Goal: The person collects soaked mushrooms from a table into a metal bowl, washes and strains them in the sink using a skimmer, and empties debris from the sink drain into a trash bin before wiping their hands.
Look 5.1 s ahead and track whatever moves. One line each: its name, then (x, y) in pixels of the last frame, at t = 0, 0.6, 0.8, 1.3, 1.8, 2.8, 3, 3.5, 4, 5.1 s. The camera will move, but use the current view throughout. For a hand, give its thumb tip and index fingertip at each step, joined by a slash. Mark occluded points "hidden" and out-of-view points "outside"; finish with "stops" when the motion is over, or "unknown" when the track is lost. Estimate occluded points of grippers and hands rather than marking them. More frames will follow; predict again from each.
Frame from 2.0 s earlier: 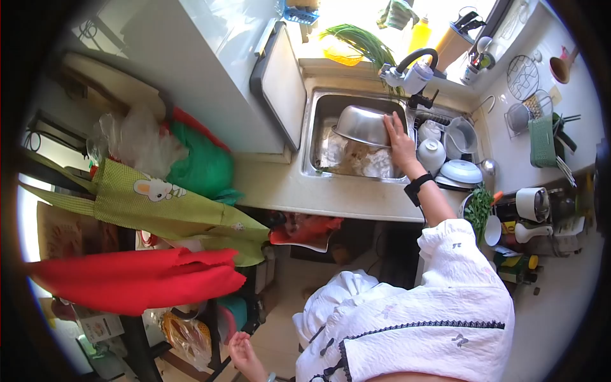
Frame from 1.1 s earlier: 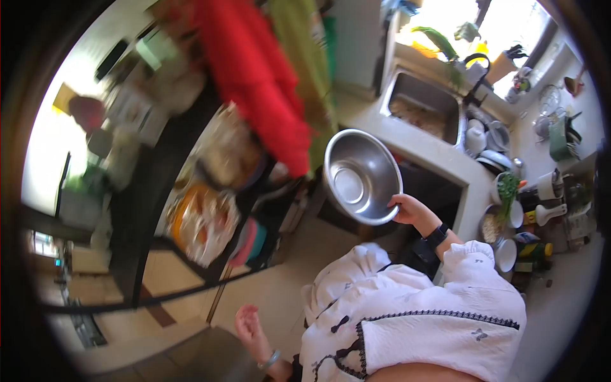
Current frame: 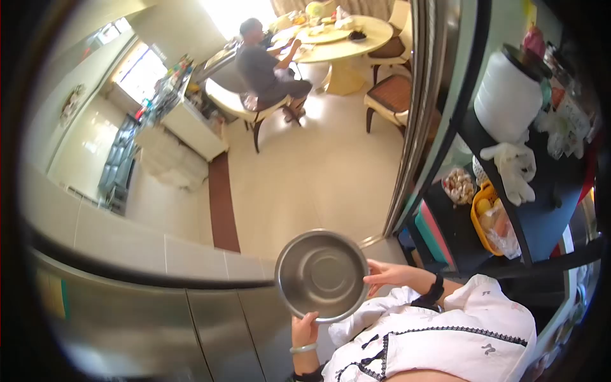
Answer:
stainless steel bowl: (322, 275) (254, 163) (270, 129) (297, 73) (309, 52) (325, 52) (328, 53) (334, 55) (329, 87) (349, 267)
white shallow dish: hidden (356, 38) (356, 38) (356, 38) (356, 38) (355, 39) (348, 33) (336, 38) (326, 63) (344, 268)
pile of dark soaked mushrooms: (357, 35) (357, 35) (357, 35) (357, 35) (357, 35) (356, 36) (348, 30) (336, 36) (326, 59) (343, 271)
left hand: (316, 315)/(306, 302) (244, 183)/(242, 179) (255, 144)/(256, 140) (285, 81)/(284, 77) (296, 55)/(297, 53) (313, 50)/(313, 51) (315, 51)/(318, 50) (323, 50)/(331, 50) (320, 72)/(332, 73) (360, 237)/(374, 252)
right hand: (365, 281)/(357, 262) (322, 140)/(321, 140) (345, 122)/(345, 120) (351, 56)/(350, 57) (358, 43)/(357, 44) (363, 46)/(368, 45) (357, 40)/(362, 40) (338, 49)/(346, 50) (320, 81)/(330, 80) (313, 278)/(322, 289)

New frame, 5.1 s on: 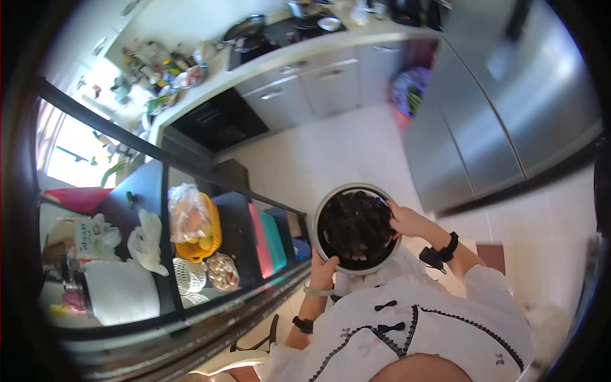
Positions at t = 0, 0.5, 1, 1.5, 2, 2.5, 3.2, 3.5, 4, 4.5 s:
stainless steel bowl: (356, 229) (284, 148) (224, 126) (176, 140) (147, 157) (144, 171) (140, 180) stops
white shallow dish: (357, 227) (275, 129) (212, 114) (166, 127) (144, 154) (136, 167) (142, 150) (149, 147) stops
pile of dark soaked mushrooms: (357, 224) (272, 125) (209, 112) (164, 125) (142, 153) (134, 166) (139, 150) (147, 147) stops
left hand: (337, 259)/(326, 240) (281, 166)/(269, 162) (223, 135)/(215, 141) (178, 137)/(172, 148) (144, 161)/(141, 166) (142, 175)/(140, 183) (136, 182)/(126, 187) (147, 183)/(144, 184) (145, 177)/(144, 178) (140, 175)/(138, 176)
right hand: (393, 219)/(385, 205) (295, 114)/(288, 115) (224, 102)/(223, 106) (171, 118)/(170, 122) (150, 143)/(149, 146) (140, 155)/(139, 159) (144, 138)/(144, 141) (151, 135)/(152, 138) (150, 137)/(150, 141) (136, 133)/(133, 137)

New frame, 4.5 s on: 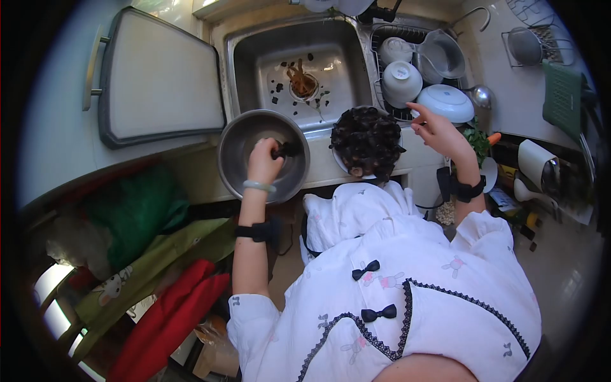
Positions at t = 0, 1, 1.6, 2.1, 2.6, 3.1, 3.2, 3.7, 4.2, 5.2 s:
stainless steel bowl: (264, 156) (264, 156) (264, 158) (261, 157) (282, 71) (287, 72) (286, 58) (290, 62) (311, 76) (302, 64)
left hand: (278, 158)/(274, 151) (396, 148)/(398, 140) (257, 172)/(238, 158) (263, 195)/(260, 185) (279, 101)/(285, 97) (276, 100)/(274, 94) (284, 85)/(284, 80) (288, 87)/(294, 84) (273, 65)/(259, 54) (289, 71)/(274, 76)
right hand: (417, 128)/(410, 104) (417, 145)/(412, 126) (395, 143)/(389, 136) (452, 91)/(445, 80) (400, 9)/outside (417, 33)/(415, 3) (414, 40)/(413, 9) (362, 65)/(342, 39) (314, 64)/(311, 66) (319, 32)/(311, 35)

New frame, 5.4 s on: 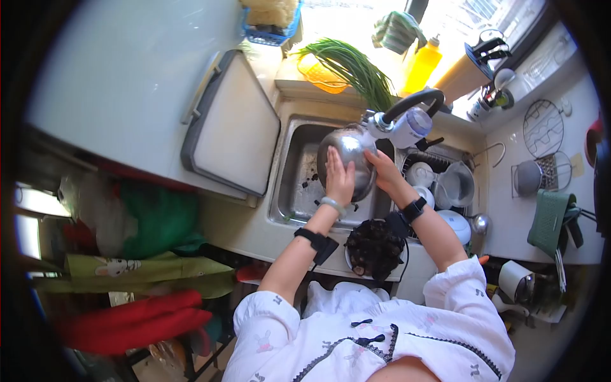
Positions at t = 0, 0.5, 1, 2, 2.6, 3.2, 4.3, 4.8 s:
stainless steel bowl: (347, 164) (353, 168) (347, 159) (369, 155) (369, 151) (365, 166) (349, 153) (324, 167)
left hand: (350, 162)/(332, 151) (340, 161)/(331, 166) (336, 190)/(327, 176) (288, 232)/(265, 225) (316, 163)/(328, 164) (334, 162)/(345, 160) (329, 167)/(310, 139) (298, 172)/(300, 143)
right hand: (368, 150)/(361, 150) (359, 175)/(362, 171) (384, 178)/(397, 156) (390, 184)/(387, 185) (387, 178)/(384, 172) (385, 184)/(404, 163) (423, 225)/(420, 220) (399, 259)/(396, 247)

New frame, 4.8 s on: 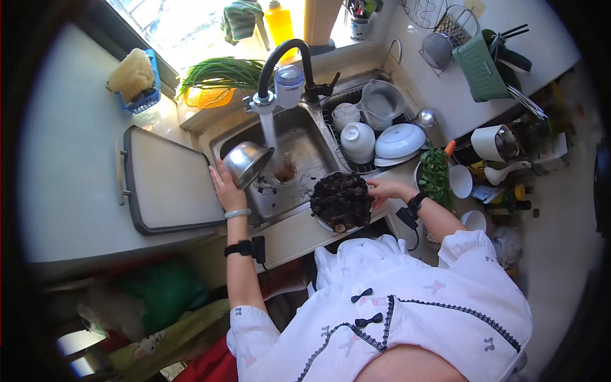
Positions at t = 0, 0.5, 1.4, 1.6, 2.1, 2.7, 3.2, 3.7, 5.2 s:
stainless steel bowl: (247, 165) (261, 196) (296, 193) (297, 188) (286, 185) (274, 197) (264, 239) (266, 248) (273, 143)
white shallow dish: (340, 204) (337, 199) (278, 167) (276, 173) (268, 180) (271, 154) (275, 144) (258, 149) (400, 138)
pile of dark soaked mushrooms: (341, 201) (336, 195) (292, 199) (294, 201) (290, 198) (274, 198) (264, 239) (266, 249) (272, 146)
left hand: (232, 183)/(215, 161) (258, 229)/(236, 216) (289, 224)/(286, 219) (289, 221)/(288, 214) (281, 219)/(278, 205) (271, 231)/(267, 222) (264, 273)/(257, 260) (269, 280)/(263, 271) (266, 173)/(269, 167)
right hand: (369, 196)/(361, 188) (363, 191)/(354, 178) (317, 166)/(298, 156) (317, 163)/(298, 158) (298, 169)/(279, 166) (300, 151)/(295, 140) (289, 143)/(289, 145) (271, 143)/(270, 135) (408, 138)/(405, 136)

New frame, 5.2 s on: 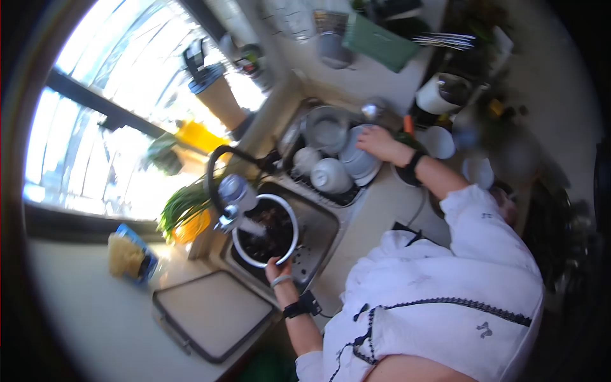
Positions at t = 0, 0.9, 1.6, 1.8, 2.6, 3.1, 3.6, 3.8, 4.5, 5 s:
stainless steel bowl: (264, 230) (272, 233) (277, 245) (275, 241) (271, 237) (274, 239) stops
pile of dark soaked mushrooms: (266, 232) (274, 234) (278, 246) (277, 242) (272, 237) (283, 233) stops
left hand: (276, 257)/(275, 250) (283, 262)/(276, 254) (303, 306)/(295, 303) (310, 275)/(302, 273) (260, 264)/(256, 262) (277, 236)/(270, 228) (288, 231)/(278, 215) (276, 232)/(268, 227) (268, 243)/(262, 230) (285, 236)/(272, 222)
right hand: (366, 148)/(362, 147) (322, 220)/(316, 200) (303, 242)/(302, 241) (302, 236)/(297, 232) (297, 230)/(294, 229) (300, 234)/(297, 229) (303, 232)/(295, 219) stops

